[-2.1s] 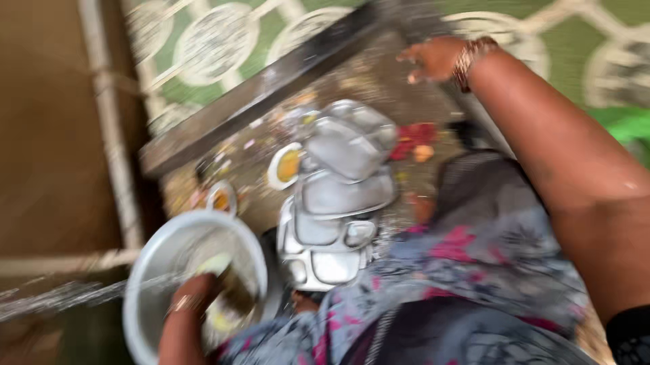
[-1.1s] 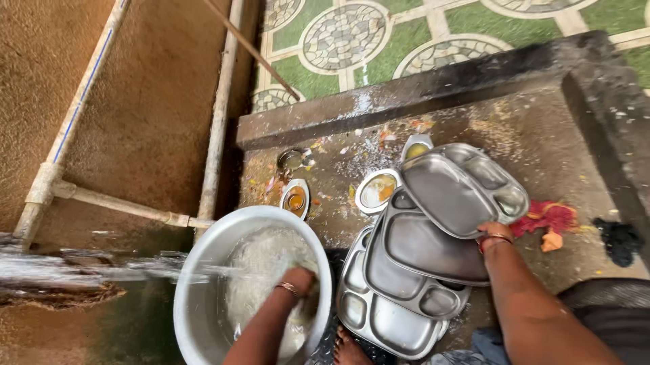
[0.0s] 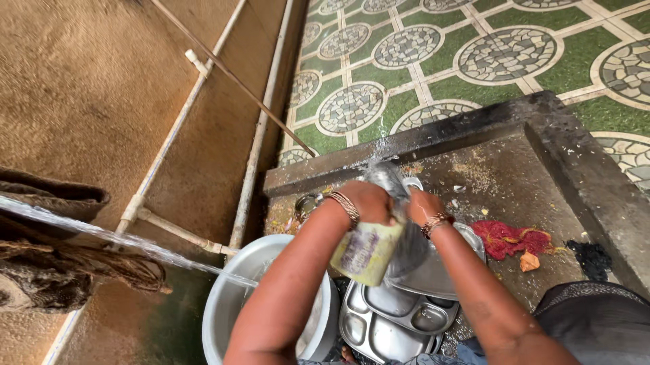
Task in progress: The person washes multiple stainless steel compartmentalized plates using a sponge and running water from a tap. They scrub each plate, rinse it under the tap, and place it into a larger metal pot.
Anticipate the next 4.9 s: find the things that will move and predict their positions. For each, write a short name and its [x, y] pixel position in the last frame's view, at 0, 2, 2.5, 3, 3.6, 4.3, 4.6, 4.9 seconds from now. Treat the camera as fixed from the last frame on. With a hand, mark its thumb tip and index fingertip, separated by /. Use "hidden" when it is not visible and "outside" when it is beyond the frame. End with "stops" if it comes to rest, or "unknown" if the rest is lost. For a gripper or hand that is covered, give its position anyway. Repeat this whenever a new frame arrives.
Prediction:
pale yellow plastic mug: [366, 246] hidden hidden hidden [289, 331] [299, 301] [289, 294] [321, 280]
steel compartment plate: [400, 218] hidden outside outside hidden hidden hidden hidden
steel compartment plate: [439, 264] [439, 264] [439, 264] [439, 264] [418, 255] [427, 253] [412, 228] [376, 249]

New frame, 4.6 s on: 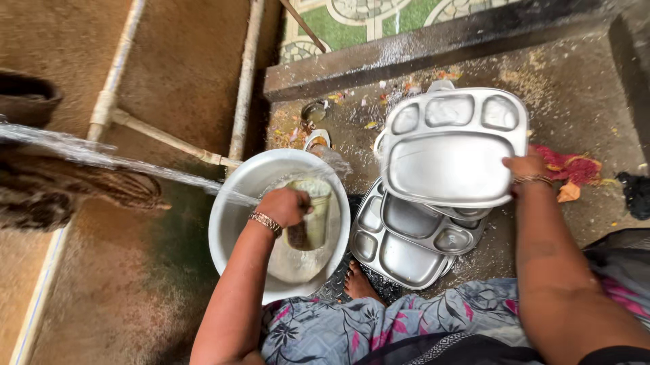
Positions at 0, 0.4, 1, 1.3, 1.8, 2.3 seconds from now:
pale yellow plastic mug: [308, 215] [355, 208] [326, 224] [314, 212] [327, 207] [336, 214]
steel compartment plate: [454, 147] [414, 171] [384, 140] [440, 51] outside outside
left hand: [308, 212]/[308, 207] [376, 189]/[361, 179] [346, 200]/[336, 183] [325, 201]/[314, 188] [327, 204]/[320, 198] [340, 211]/[332, 209]
right hand: [497, 155]/[502, 141] [413, 131]/[418, 116] [415, 100]/[412, 83] [520, 20]/outside outside outside

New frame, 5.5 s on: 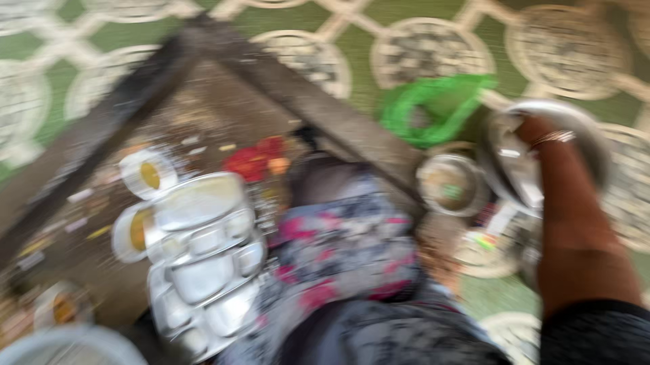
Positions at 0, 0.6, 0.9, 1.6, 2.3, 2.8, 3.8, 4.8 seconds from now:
pale yellow plastic mug: hidden outside outside outside [131, 355] [77, 327] outside outside
steel compartment plate: [200, 213] [200, 213] [200, 213] [190, 216] [151, 207] [122, 257] [160, 159] [4, 290]
right hand: [506, 124]/[515, 115] [156, 159]/[148, 144] [223, 215]/[238, 208] [206, 206]/[212, 204] [172, 194]/[178, 200] [117, 227]/[114, 230] [157, 134]/[153, 132] [21, 276]/[11, 273]

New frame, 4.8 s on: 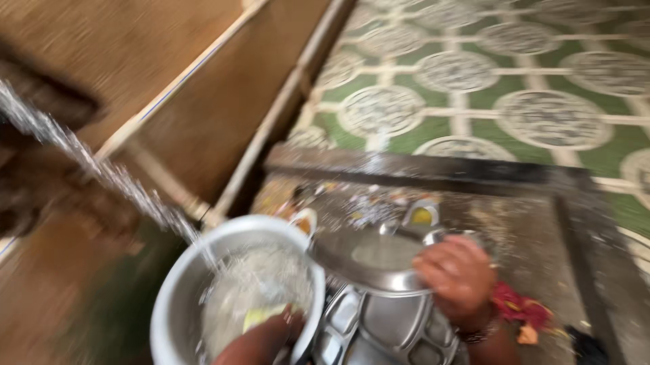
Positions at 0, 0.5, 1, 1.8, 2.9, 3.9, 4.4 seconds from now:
steel compartment plate: [391, 259] [396, 261] [470, 293] [625, 339] outside outside outside
right hand: [422, 274]/[421, 266] [431, 265]/[428, 252] [478, 274]/[475, 269] outside unknown

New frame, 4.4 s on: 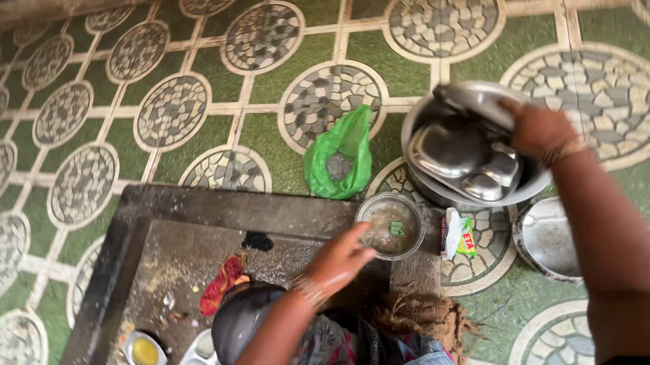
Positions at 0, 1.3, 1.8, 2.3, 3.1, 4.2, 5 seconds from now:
steel compartment plate: [201, 352] [201, 352] [201, 352] [201, 352] outside outside outside
stack of steel compartment plates: [485, 106] [446, 143] hidden hidden hidden hidden hidden
left hand: [370, 253]/[364, 226] outside outside outside outside outside outside
right hand: [502, 142]/[500, 105] [456, 156]/[466, 133] unknown

